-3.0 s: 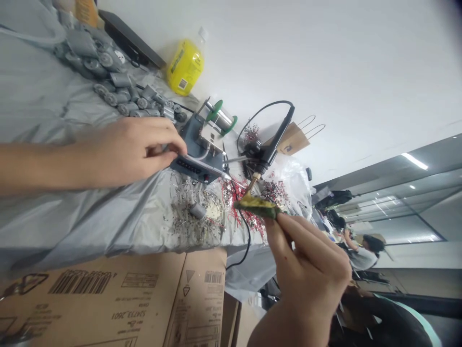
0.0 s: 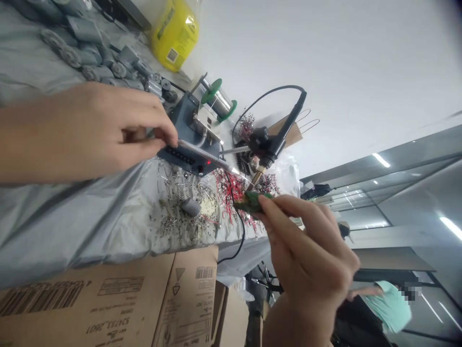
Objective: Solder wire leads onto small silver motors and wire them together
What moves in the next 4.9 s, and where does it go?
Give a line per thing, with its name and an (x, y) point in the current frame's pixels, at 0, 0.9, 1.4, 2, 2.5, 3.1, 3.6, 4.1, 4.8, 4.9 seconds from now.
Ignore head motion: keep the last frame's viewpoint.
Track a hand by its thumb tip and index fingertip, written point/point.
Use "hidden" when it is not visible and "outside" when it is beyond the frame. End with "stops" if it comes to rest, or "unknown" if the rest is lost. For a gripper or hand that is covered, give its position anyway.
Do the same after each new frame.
green and yellow sponge: (253, 202) (251, 214) (241, 210) (243, 218) (244, 215) (241, 207) (247, 199) (253, 199) (250, 218) (260, 212)
solder feed tube with metal nozzle: (206, 155) (209, 156) (211, 156) stops
left hand: (166, 142)/(171, 139) (167, 136)/(175, 142) (170, 134)/(175, 140) (173, 134)/(175, 141) (172, 135)/(176, 142) (165, 134)/(174, 145) stops
right hand: (265, 217)/(253, 214) (261, 217)/(260, 210) (239, 206)/(238, 200) (238, 215)/(240, 209) (235, 212)/(237, 205) (264, 230)/(242, 210) (273, 227)/(250, 210) (267, 211)/(250, 206) (272, 221)/(255, 212) (275, 218)/(268, 210)

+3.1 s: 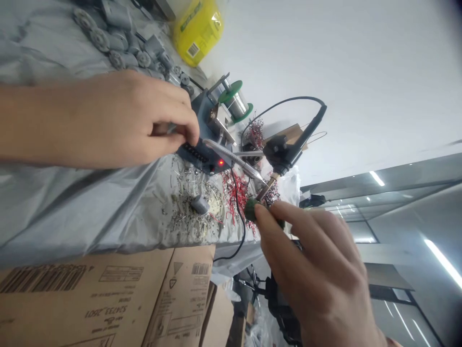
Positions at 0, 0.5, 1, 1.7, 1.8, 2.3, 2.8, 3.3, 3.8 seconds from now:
green and yellow sponge: (254, 210) (262, 203) (269, 203) (259, 221) (271, 216) (250, 202) (249, 215) (244, 217) (246, 216)
solder feed tube with metal nozzle: (230, 156) (236, 156) (240, 157) (236, 162) (232, 157) (220, 156) (219, 158) (223, 160) (217, 158)
right hand: (276, 235)/(255, 213) (285, 233)/(264, 214) (279, 217)/(264, 210) (279, 226)/(267, 217) (284, 224)/(283, 216) (269, 220)/(263, 219) (271, 222)/(259, 220) stops

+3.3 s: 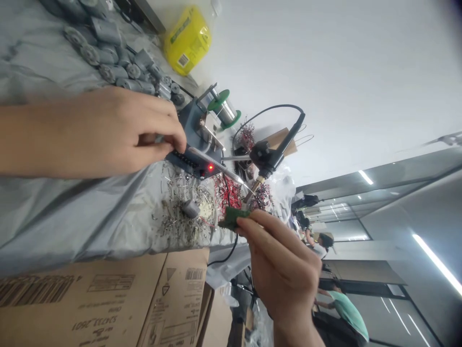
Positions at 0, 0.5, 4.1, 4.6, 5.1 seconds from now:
green and yellow sponge: (233, 219) (235, 218) (274, 238) stops
solder feed tube with metal nozzle: (214, 164) (211, 162) (200, 150) stops

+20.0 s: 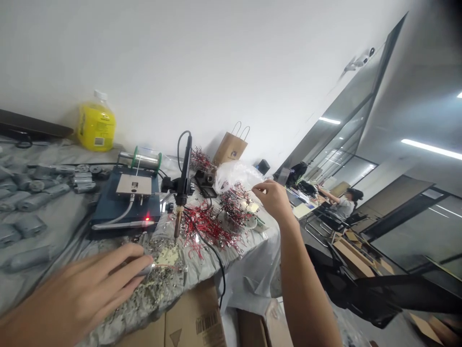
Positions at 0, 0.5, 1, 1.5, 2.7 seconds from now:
thin wire lead: hidden (246, 195) (265, 179) (263, 182) (258, 177)
right hand: (249, 189)/(252, 191) (247, 190)/(251, 191) (271, 176)/(272, 180) (273, 175)/(269, 178) (263, 181)/(260, 183)

